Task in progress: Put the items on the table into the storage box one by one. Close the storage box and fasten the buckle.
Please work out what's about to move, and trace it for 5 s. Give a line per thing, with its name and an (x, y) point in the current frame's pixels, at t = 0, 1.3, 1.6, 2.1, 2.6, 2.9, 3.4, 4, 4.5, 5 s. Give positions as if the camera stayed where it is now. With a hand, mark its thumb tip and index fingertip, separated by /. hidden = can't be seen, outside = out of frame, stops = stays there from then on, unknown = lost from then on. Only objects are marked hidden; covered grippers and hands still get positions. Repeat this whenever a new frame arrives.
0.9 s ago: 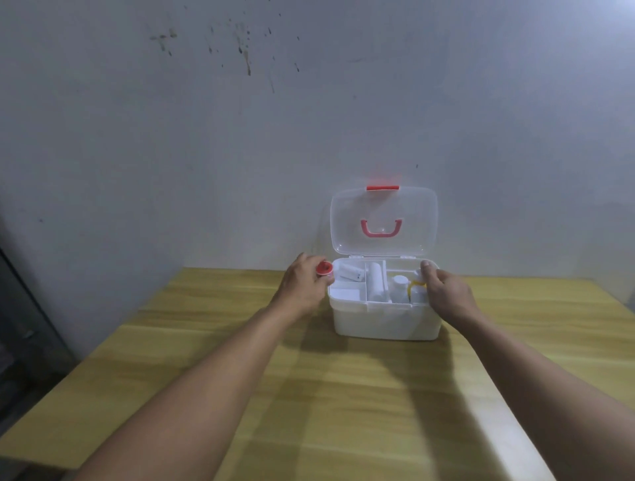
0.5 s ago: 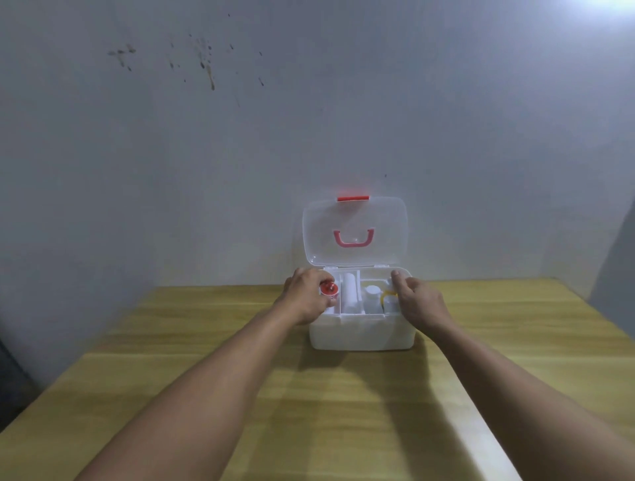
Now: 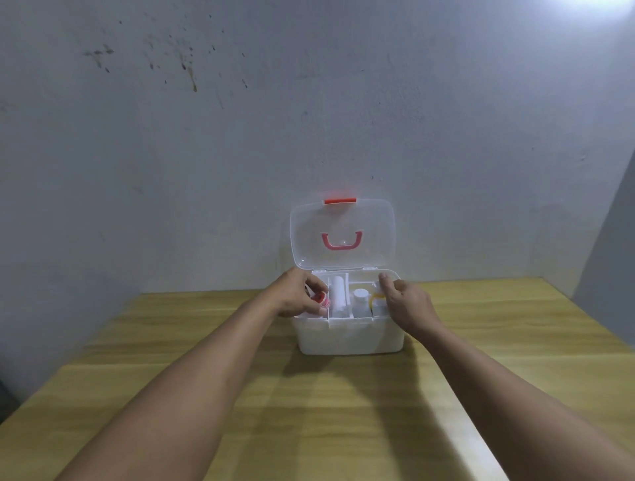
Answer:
left hand: (326, 314)/(327, 293) (312, 304)/(300, 302) (316, 297)/(303, 307) (326, 303)/(307, 310) (323, 291)/(299, 295) (309, 265)/(290, 257) (317, 235)/(305, 217) (302, 248)/(295, 233) (311, 311)/(304, 285) (315, 296)/(304, 288)
right hand: (383, 273)/(382, 298) (384, 273)/(384, 298) (384, 272)/(385, 299) (384, 272)/(386, 300) (385, 273)/(386, 301) (384, 273)/(383, 297) (382, 274)/(396, 269) (380, 233)/(393, 213) (378, 307)/(383, 283) (360, 296)/(365, 308)

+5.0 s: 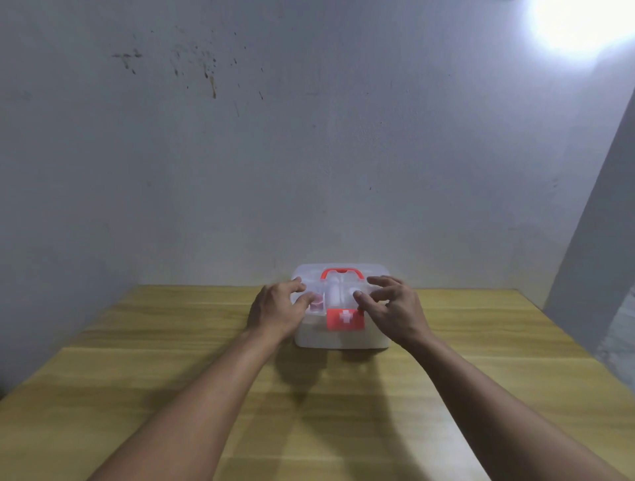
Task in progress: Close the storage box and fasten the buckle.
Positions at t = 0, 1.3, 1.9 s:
white plastic first-aid box with clear lid and red buckle: (342, 307) (344, 304) (342, 286)
left hand: (314, 291)/(303, 284) (328, 315)/(312, 276) (322, 294)/(312, 259)
right hand: (355, 293)/(358, 305) (367, 317)/(367, 271) (367, 296)/(362, 257)

